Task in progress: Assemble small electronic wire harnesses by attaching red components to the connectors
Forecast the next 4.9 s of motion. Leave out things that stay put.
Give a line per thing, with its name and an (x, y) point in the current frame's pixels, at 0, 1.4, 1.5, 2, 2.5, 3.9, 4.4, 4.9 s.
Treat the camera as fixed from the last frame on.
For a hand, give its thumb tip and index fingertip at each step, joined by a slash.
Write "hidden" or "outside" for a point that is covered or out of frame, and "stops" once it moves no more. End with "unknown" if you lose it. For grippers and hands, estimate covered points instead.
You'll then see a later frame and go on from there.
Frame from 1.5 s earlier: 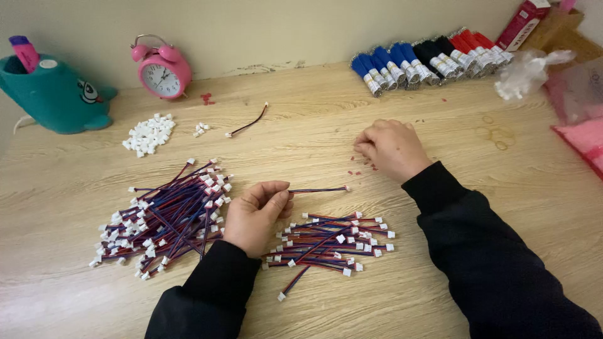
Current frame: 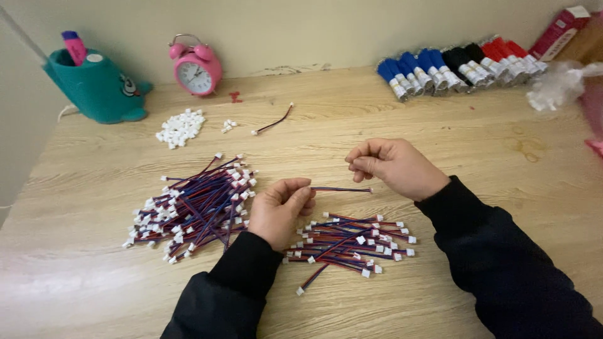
red and blue wire harness with white connectors: (339, 189) (344, 188) (344, 189) (347, 188) (282, 163) hidden hidden hidden
left hand: (310, 190)/(310, 183) (314, 193)/(307, 178) (313, 194)/(306, 177) (314, 194)/(306, 173) (251, 167)/(249, 152) (214, 219)/(194, 192) (287, 218)/(282, 196) (316, 266)/(308, 253)
right hand: (353, 163)/(347, 162) (318, 192)/(318, 188) (316, 192)/(316, 191) (323, 194)/(318, 189) (341, 209)/(331, 193) (439, 225)/(433, 228) (477, 248)/(471, 254) outside

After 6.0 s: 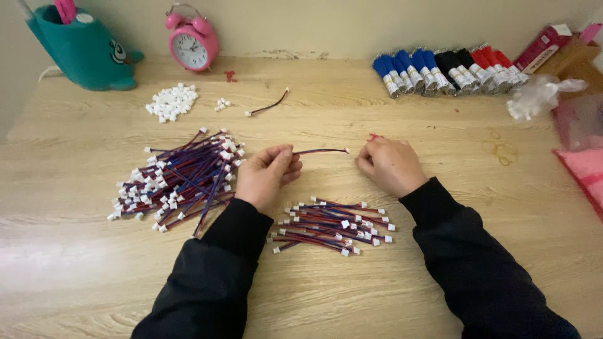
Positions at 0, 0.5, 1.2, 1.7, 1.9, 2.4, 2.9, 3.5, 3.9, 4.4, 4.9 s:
red and blue wire harness with white connectors: (318, 151) (307, 151) (334, 157) (333, 159) (333, 160) (335, 159) (337, 160) (252, 148) hidden hidden hidden
red and blue wire harness with white connectors: hidden hidden hidden hidden hidden hidden hidden hidden (331, 205) (336, 174) (325, 154)
left hand: (290, 153)/(291, 149) (290, 154)/(293, 147) (300, 160)/(294, 148) (299, 161)/(292, 146) (297, 161)/(290, 144) (300, 164)/(294, 144) (300, 164)/(294, 141) (222, 152)/(218, 136) (212, 166)/(213, 152) (312, 171)/(312, 170) (291, 165)/(292, 159)
right hand: (357, 162)/(364, 162) (321, 152)/(317, 138) (304, 159)/(303, 157) (303, 159)/(303, 158) (304, 159)/(301, 158) (310, 161)/(307, 161) (315, 165)/(307, 160) (331, 195)/(328, 185) (341, 206)/(345, 204) (373, 169)/(366, 173) (370, 171)/(372, 165)

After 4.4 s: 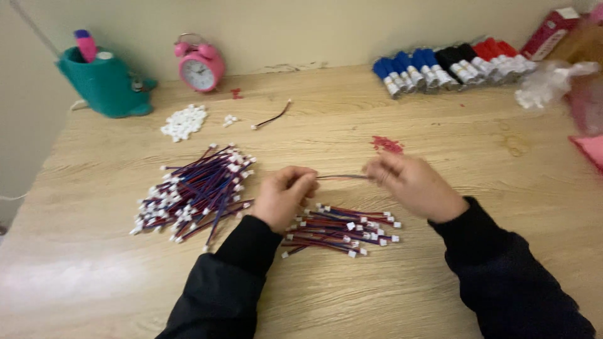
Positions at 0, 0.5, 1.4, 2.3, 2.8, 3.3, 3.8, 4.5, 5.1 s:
red and blue wire harness with white connectors: (337, 177) (327, 158) (308, 166) (326, 171) (326, 171) (327, 176) (327, 173) (328, 171) (327, 176)
left hand: (315, 176)/(315, 174) (295, 171)/(296, 166) (292, 171)/(295, 165) (297, 171)/(292, 158) stops
right hand: (372, 169)/(365, 174) (372, 172)/(374, 166) (321, 172)/(313, 160) (299, 173)/(299, 171) (297, 175)/(298, 172) (299, 177)/(300, 177) (301, 177)/(301, 174) (301, 174)/(299, 170) (301, 176)/(299, 177)

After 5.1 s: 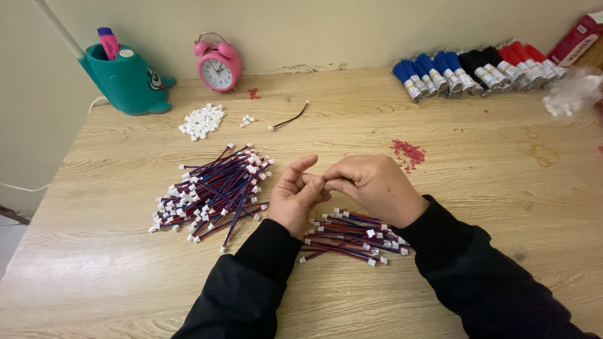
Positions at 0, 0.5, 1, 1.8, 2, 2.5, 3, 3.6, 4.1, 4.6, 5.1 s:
red and blue wire harness with white connectors: (351, 181) (352, 176) (352, 176) (348, 214) (352, 215) (354, 210) (358, 207) (358, 204) (348, 180) stops
left hand: (321, 178)/(314, 161) (318, 175)/(313, 158) (318, 176)/(313, 160) (327, 181)/(330, 176) (332, 185)/(334, 182) (328, 182)/(331, 182) (328, 181)/(331, 179) (326, 180)/(329, 177) (317, 174)/(320, 171) (319, 176)/(321, 178) (321, 180)/(324, 183)
right hand: (325, 180)/(324, 181) (329, 179)/(324, 175) (328, 182)/(324, 175) (334, 177)/(332, 176) (332, 182)/(336, 180) (330, 181)/(324, 179) (333, 183)/(328, 179) (334, 180)/(327, 178) (326, 178)/(325, 176) (331, 179)/(329, 176) (326, 182)/(323, 181)

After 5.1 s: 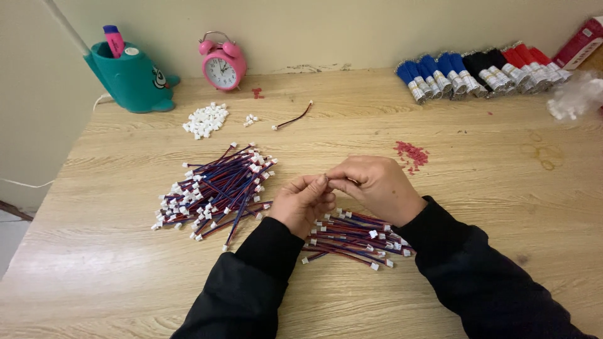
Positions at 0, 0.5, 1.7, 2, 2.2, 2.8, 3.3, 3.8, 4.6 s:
red and blue wire harness with white connectors: hidden hidden (372, 213) (364, 202) (356, 169) (347, 166) (349, 166) (334, 170) (358, 175)
left hand: (324, 180)/(327, 183) (321, 176)/(326, 179) (281, 180)/(275, 166) (352, 197)/(353, 189) (324, 176)/(325, 169) (314, 175)/(315, 169) (319, 175)/(318, 168) (317, 174)/(318, 168) (326, 180)/(321, 164)
right hand: (329, 181)/(326, 180) (334, 178)/(326, 176) (364, 208)/(372, 207) (365, 198)/(365, 197) (419, 156)/(418, 155) (405, 169)/(405, 166) (407, 151)/(404, 152) (344, 170)/(344, 157) (336, 180)/(330, 176)

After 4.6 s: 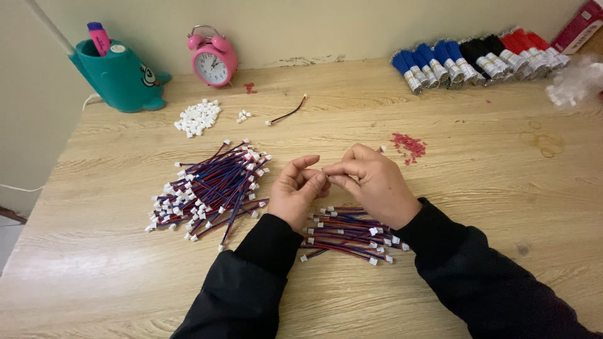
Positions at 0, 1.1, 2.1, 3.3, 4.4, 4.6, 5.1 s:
red and blue wire harness with white connectors: hidden hidden (349, 197) (352, 167) stops
left hand: (322, 176)/(317, 159) (326, 176)/(321, 156) (332, 191)/(335, 178) (320, 174)/(321, 168) stops
right hand: (331, 176)/(325, 172) (337, 181)/(333, 173) (354, 198)/(354, 196) (417, 170)/(408, 169) (396, 171)/(398, 168) (392, 172)/(396, 171) (385, 168)/(388, 166)

